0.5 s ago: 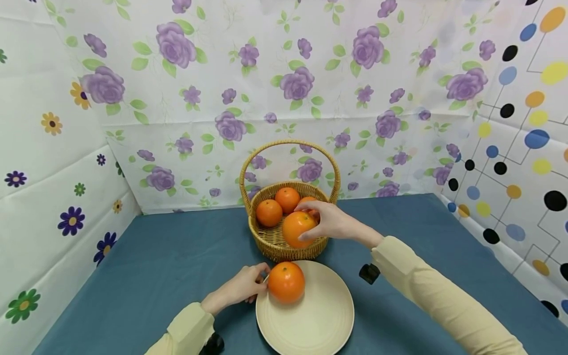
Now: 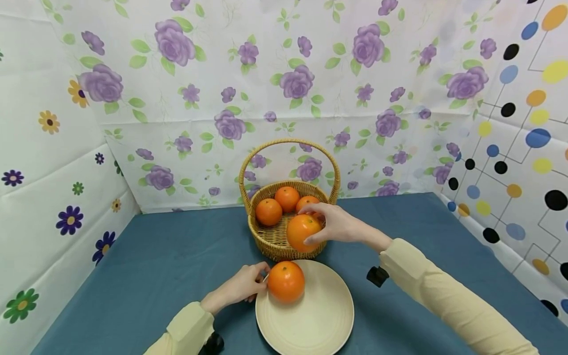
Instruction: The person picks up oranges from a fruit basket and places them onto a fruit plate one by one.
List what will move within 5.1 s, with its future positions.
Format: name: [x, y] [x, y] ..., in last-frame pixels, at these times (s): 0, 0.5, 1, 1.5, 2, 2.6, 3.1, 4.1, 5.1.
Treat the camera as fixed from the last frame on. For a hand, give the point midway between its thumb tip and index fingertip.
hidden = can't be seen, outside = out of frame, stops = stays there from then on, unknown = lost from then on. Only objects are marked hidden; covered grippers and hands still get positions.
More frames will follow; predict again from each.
light orange fruit: [304, 233] [309, 237] [312, 242] [315, 248] [317, 254] [320, 265] [322, 271] [322, 278] [323, 280]
right hand: [298, 227] [303, 230] [307, 234] [309, 241] [310, 247] [312, 255] [313, 262] [313, 269] [314, 267]

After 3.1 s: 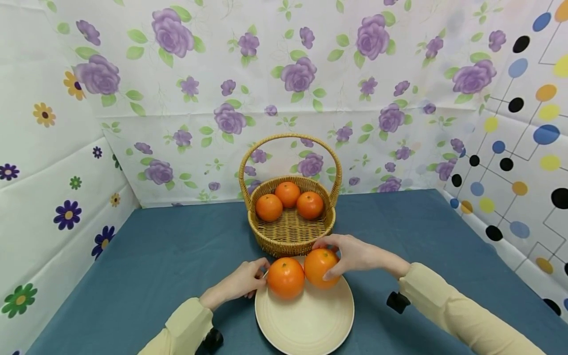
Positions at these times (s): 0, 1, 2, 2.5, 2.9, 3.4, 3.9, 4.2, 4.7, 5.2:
right hand: [314, 259] [313, 266] [314, 264] [315, 248] [313, 227] [308, 211] [306, 205] [303, 200] stops

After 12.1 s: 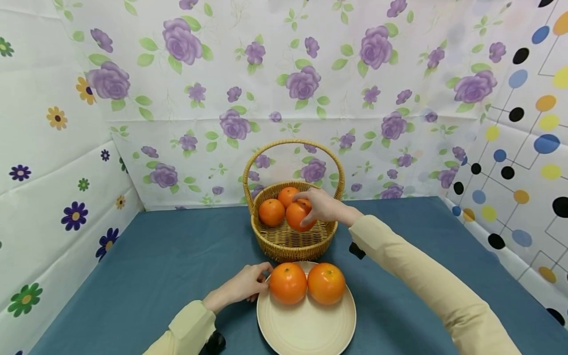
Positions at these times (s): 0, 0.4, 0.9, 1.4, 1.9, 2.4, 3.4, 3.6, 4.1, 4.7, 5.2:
deep orange fruit: [301, 216] [300, 219] [301, 223] [302, 229] [302, 237] [299, 247] [295, 262] [294, 268] [292, 280] [291, 297] [290, 309]
right hand: [293, 211] [293, 214] [295, 218] [297, 224] [297, 232] [295, 241] [291, 258] [290, 262] [288, 275] [285, 290] [284, 304]

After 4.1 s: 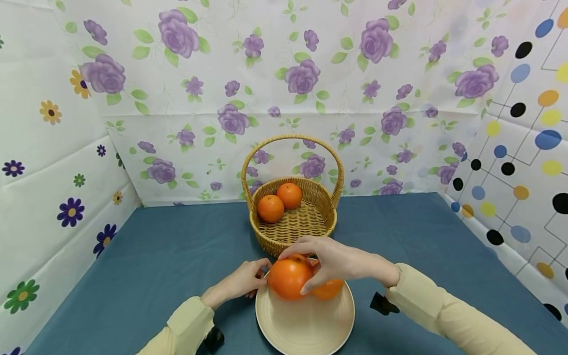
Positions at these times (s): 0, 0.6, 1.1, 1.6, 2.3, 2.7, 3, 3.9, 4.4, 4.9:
deep orange fruit: [290, 277] [289, 295] [289, 307] [288, 315] [288, 320] stops
right hand: [287, 272] [284, 287] [282, 301] [281, 308] [282, 315] [280, 317] [280, 319] [281, 317] [281, 308] [277, 290]

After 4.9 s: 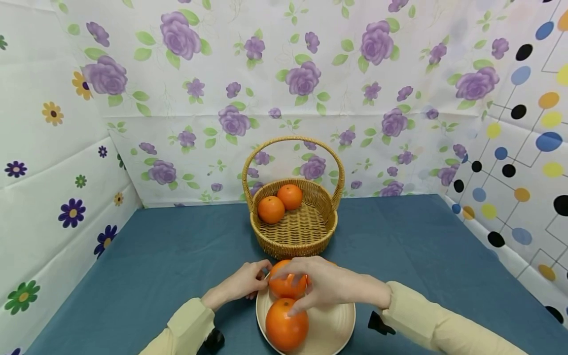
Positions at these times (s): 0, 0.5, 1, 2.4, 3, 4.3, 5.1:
right hand: [278, 291] [279, 271] [281, 249] [276, 201] [275, 194] [267, 194] [267, 196]

